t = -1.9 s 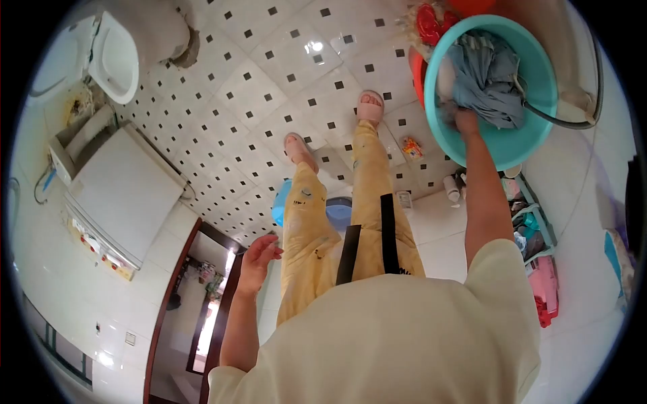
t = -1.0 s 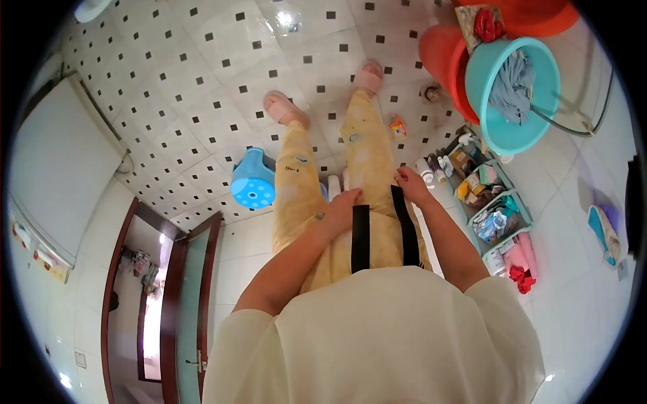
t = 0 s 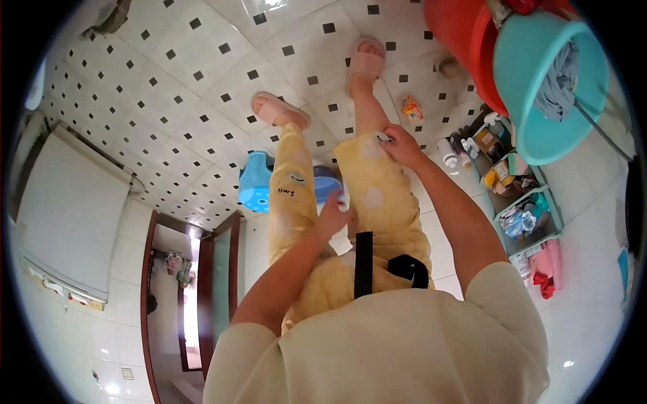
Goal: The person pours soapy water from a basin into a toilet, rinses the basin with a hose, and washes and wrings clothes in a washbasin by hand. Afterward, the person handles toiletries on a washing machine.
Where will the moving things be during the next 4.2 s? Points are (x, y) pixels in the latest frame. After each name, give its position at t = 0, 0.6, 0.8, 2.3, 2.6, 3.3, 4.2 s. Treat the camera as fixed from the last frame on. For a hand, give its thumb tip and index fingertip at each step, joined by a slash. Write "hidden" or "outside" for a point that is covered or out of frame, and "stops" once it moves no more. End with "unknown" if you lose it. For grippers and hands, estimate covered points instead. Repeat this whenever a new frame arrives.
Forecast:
left hand: (353, 212)/(341, 190) (358, 184)/(359, 173) (363, 215)/(362, 205) (379, 249)/(384, 247) (387, 290)/(389, 285) (278, 228)/(269, 214) (289, 264)/(288, 258)
right hand: (382, 143)/(383, 133) (423, 176)/(416, 163) (422, 196)/(419, 188) (430, 253)/(423, 239) (377, 233)/(377, 227) (290, 276)/(290, 274) (327, 260)/(324, 254)

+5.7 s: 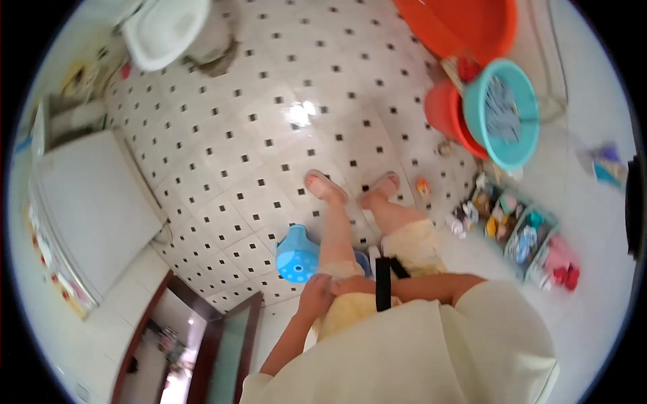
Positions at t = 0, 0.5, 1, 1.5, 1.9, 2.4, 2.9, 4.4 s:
small orange packet: (423, 187) (423, 187) (423, 187) (419, 186) (464, 205) hidden hidden hidden
left hand: (331, 291)/(329, 281) (366, 282)/(361, 282) (388, 235)/(389, 229) (375, 221)/(371, 221) (385, 222)/(383, 224) (391, 224)/(389, 226) (393, 244)/(390, 233) (375, 268)/(376, 264)
right hand: (332, 287)/(336, 279) (447, 228)/(445, 226) (415, 233)/(414, 230) (419, 195)/(418, 194) (457, 218)/(457, 216) (479, 213)/(479, 215) (408, 241)/(401, 235) (383, 290)/(381, 286)

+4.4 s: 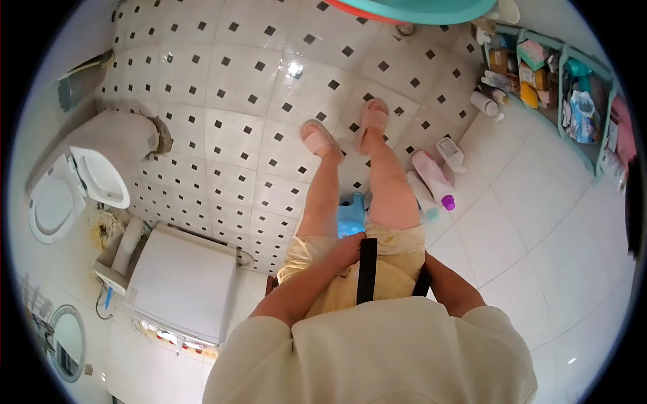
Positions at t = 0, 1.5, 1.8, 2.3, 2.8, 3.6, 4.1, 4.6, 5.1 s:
left hand: (365, 246)/(368, 238) (321, 235)/(319, 233) (319, 249)/(315, 237) (319, 283)/(319, 273) (335, 271)/(332, 260) (329, 283)/(327, 274) (266, 306)/(272, 305) (287, 300)/(291, 297) (320, 316)/(321, 314)
right hand: (399, 252)/(400, 245) (342, 235)/(337, 224) (328, 246)/(318, 233) (350, 273)/(339, 267) (366, 274)/(358, 264) (352, 264)/(353, 258) (394, 166)/(393, 163) (268, 169)/(269, 165) (235, 173)/(238, 167)

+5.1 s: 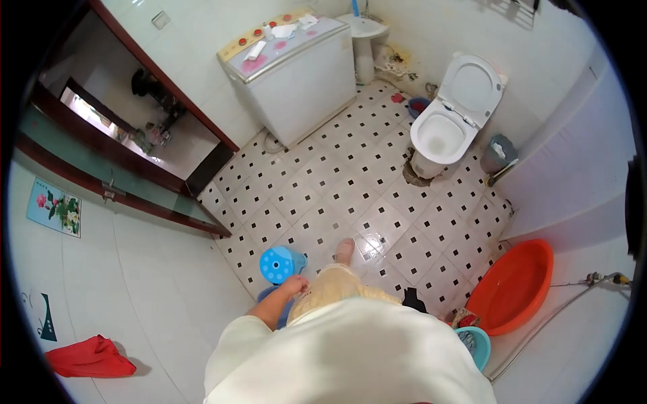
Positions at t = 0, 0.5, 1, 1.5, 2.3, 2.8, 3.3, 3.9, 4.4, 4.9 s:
narrow white tissue scrap: hidden (309, 26) (309, 26) (309, 26) (309, 26) (309, 26) (309, 26) hidden hidden (289, 49)
white toothbrush: hidden hidden hidden hidden (303, 32) (303, 32) (303, 32) (298, 21) (265, 46) (249, 49)
left hand: (307, 282)/(309, 283) (291, 234)/(294, 235) (270, 194)/(272, 195) (275, 151)/(277, 155) (266, 83)/(268, 84) (257, 86)/(258, 88) (277, 72)/(277, 75) (276, 61)/(276, 64) (267, 39)/(271, 39) (258, 47)/(251, 48)
right hand: (431, 313)/(431, 313) (417, 260)/(416, 262) (388, 213)/(388, 214) (391, 138)/(392, 140) (301, 30)/(301, 28) (288, 26)/(286, 21) (281, 25)/(282, 21) (298, 21)/(299, 22) (279, 40)/(279, 41) (290, 46)/(289, 47)

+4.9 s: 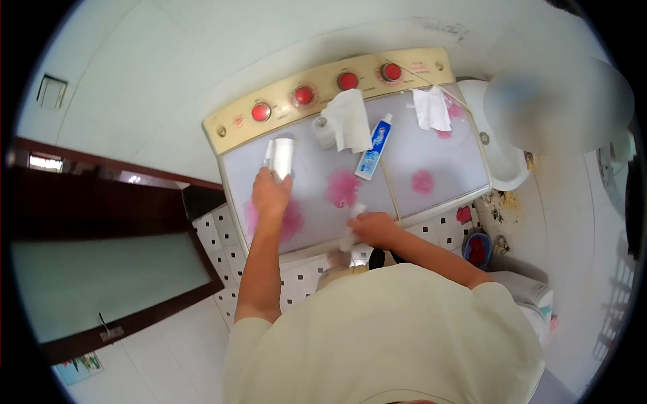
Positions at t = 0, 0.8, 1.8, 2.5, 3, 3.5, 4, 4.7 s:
folded white paper roll: (283, 162) (288, 147) (288, 147) (288, 147) (288, 147) (288, 147) hidden hidden
small crumpled white tissue: (432, 109) (430, 107) (465, 164) (407, 299) (404, 366) outside outside (503, 377)
white toothbrush: (269, 157) (248, 182) hidden hidden (273, 217) (273, 217) hidden hidden
left hand: (288, 177)/(271, 173) (258, 190)/(251, 185) (278, 174)/(262, 167) (410, 313)/(425, 296) (414, 380)/(417, 372) outside outside (460, 390)/(459, 387)
right hand: (357, 233)/(356, 226) (432, 106)/(436, 102) (477, 165)/(475, 155) (415, 303)/(436, 279) (409, 388)/(423, 382) outside outside outside

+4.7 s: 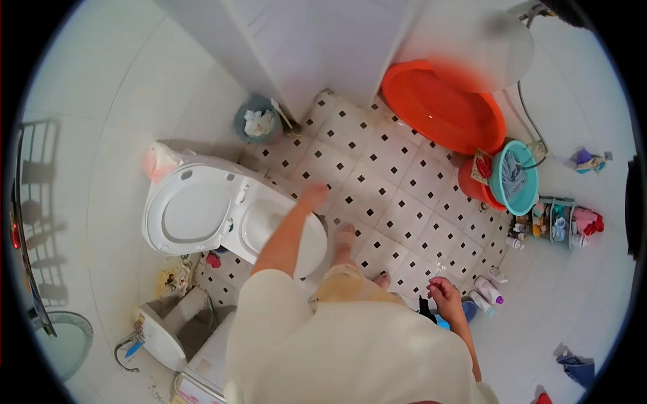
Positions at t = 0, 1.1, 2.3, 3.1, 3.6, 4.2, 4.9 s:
blue-gray garment: (513, 176) (513, 176) (513, 176) (506, 173) (538, 175) (537, 173) (506, 162)
left hand: (327, 188)/(326, 187) (465, 256)/(460, 253) (520, 205)/(519, 196) (504, 187)/(506, 174) (525, 193)/(523, 176) (518, 175)/(513, 162) (503, 175)/(501, 164)
right hand: (432, 288)/(431, 283) (488, 297)/(486, 295) (531, 195)/(528, 193) (514, 189)/(511, 176) (545, 189)/(542, 181) (550, 179)/(547, 172) (502, 178)/(501, 169)

